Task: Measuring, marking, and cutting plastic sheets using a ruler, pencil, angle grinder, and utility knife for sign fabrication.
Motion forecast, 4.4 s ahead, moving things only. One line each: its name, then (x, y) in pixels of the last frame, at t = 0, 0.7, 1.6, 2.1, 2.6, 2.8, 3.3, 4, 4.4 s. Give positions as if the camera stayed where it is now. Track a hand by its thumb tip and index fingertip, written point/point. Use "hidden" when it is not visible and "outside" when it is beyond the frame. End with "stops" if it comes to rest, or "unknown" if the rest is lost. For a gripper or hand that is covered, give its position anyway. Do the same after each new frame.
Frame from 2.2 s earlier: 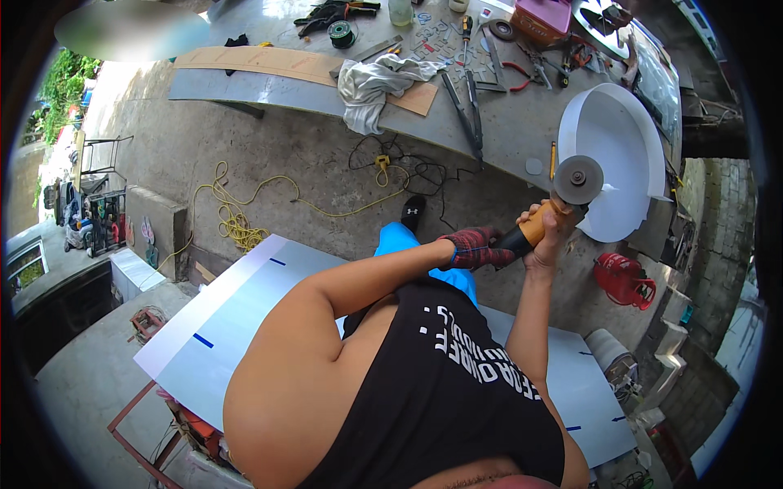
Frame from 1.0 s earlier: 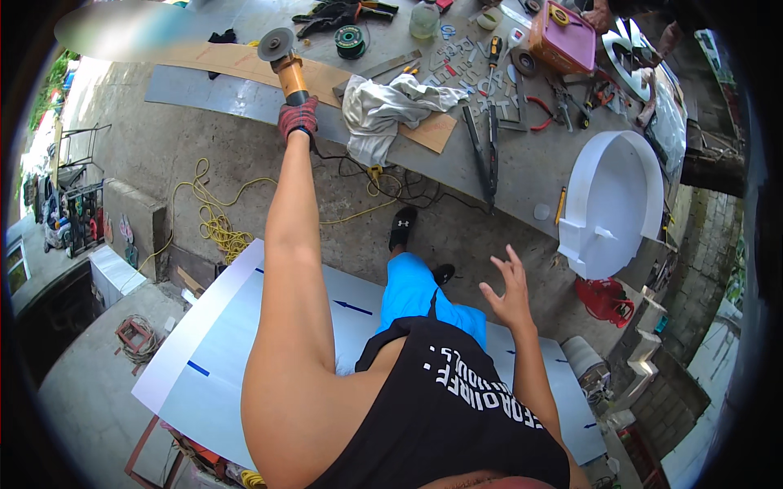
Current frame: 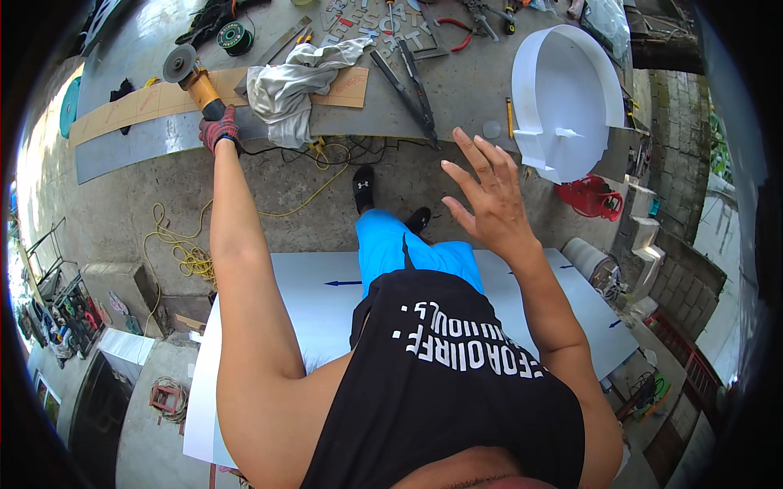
small white glue bottle: (564, 132) (564, 132) (564, 132) (564, 132) (564, 132) (564, 132) (564, 132) (564, 131) (588, 86)
left hand: (234, 105)/(204, 122) (252, 103)/(209, 112) (241, 102)/(204, 105) (516, 198)/(518, 189) (577, 222)/(576, 230) (582, 226)/(579, 227) (521, 209)/(524, 197) (588, 188)/(582, 172) (560, 85)/(541, 70)
right hand: (450, 202)/(451, 170) (465, 218)/(468, 185) (464, 229)/(470, 195) (491, 245)/(499, 219) (550, 265)/(561, 250) (561, 266)/(571, 251) (581, 211)/(587, 199) (553, 135)/(552, 123) (579, 85)/(580, 78)

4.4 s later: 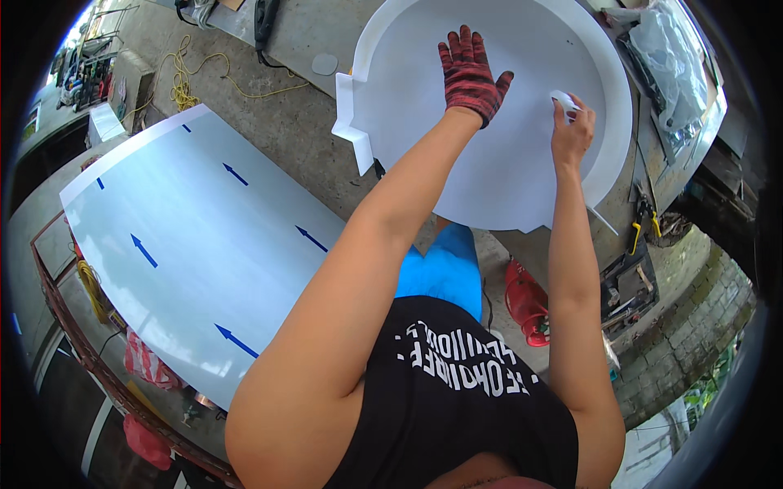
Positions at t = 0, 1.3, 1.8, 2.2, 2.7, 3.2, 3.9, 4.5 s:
left hand: (509, 74)/(473, 32) (417, 112)/(369, 100) (411, 230)/(394, 217) (443, 140)/(411, 106) (425, 191)/(387, 182) (407, 143)/(362, 139) (533, 128)/(515, 91) (430, 181)/(390, 162)

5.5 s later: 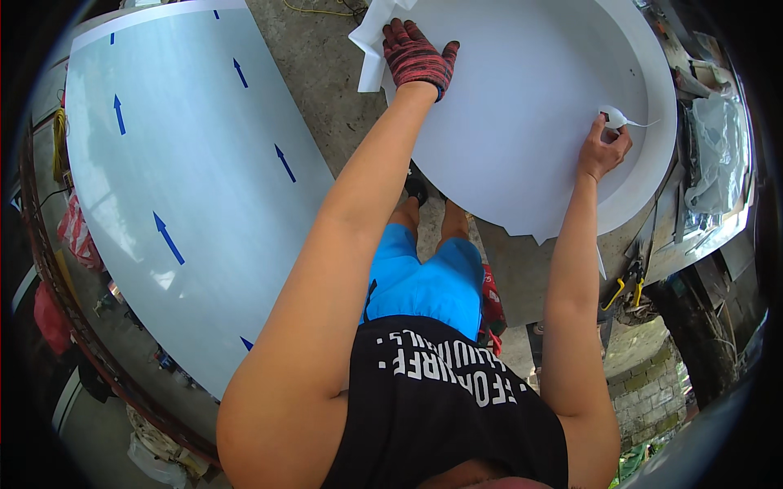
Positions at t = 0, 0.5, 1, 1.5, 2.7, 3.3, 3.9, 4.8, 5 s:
left hand: (457, 43)/(406, 17) (457, 57)/(411, 40) (454, 54)/(416, 23) (412, 164)/(387, 144) (411, 132)/(411, 131) (160, 82)/(160, 62) (221, 97)/(227, 95) unknown
right hand: (599, 115)/(616, 121) (600, 117)/(617, 123) (600, 114)/(616, 120) (601, 117)/(617, 123) (458, 270)/(466, 253) (353, 158)/(361, 133) outside outside unknown

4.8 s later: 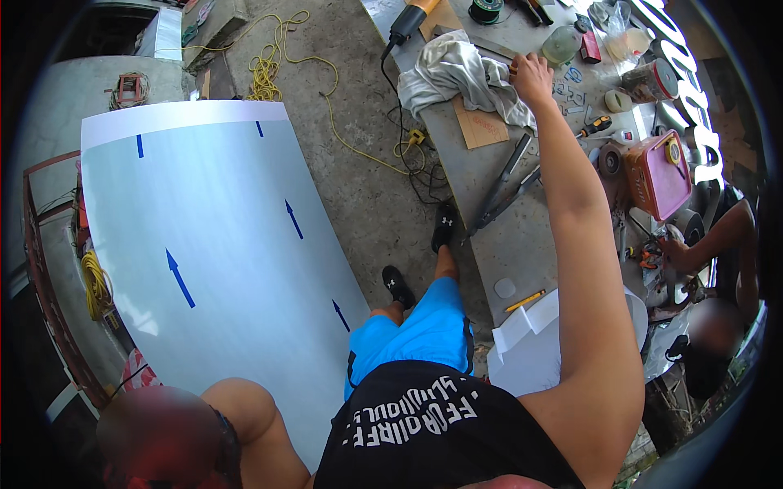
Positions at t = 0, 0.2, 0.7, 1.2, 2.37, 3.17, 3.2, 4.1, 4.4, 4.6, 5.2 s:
yellow and black utility knife: (504, 65) (506, 62) (596, 143) (488, 429) (507, 347) (499, 358) (503, 355) (489, 375) (481, 393) (480, 395) (509, 348)
right hand: (519, 74)/(516, 64) (518, 72)/(530, 66) (624, 137)/(625, 133) (515, 413)/(509, 394) (504, 348)/(509, 341) (497, 361)/(499, 353) (501, 358)/(503, 350) (487, 377)/(490, 367) (481, 393)/(481, 380) (479, 396)/(480, 383) (505, 349)/(510, 339)

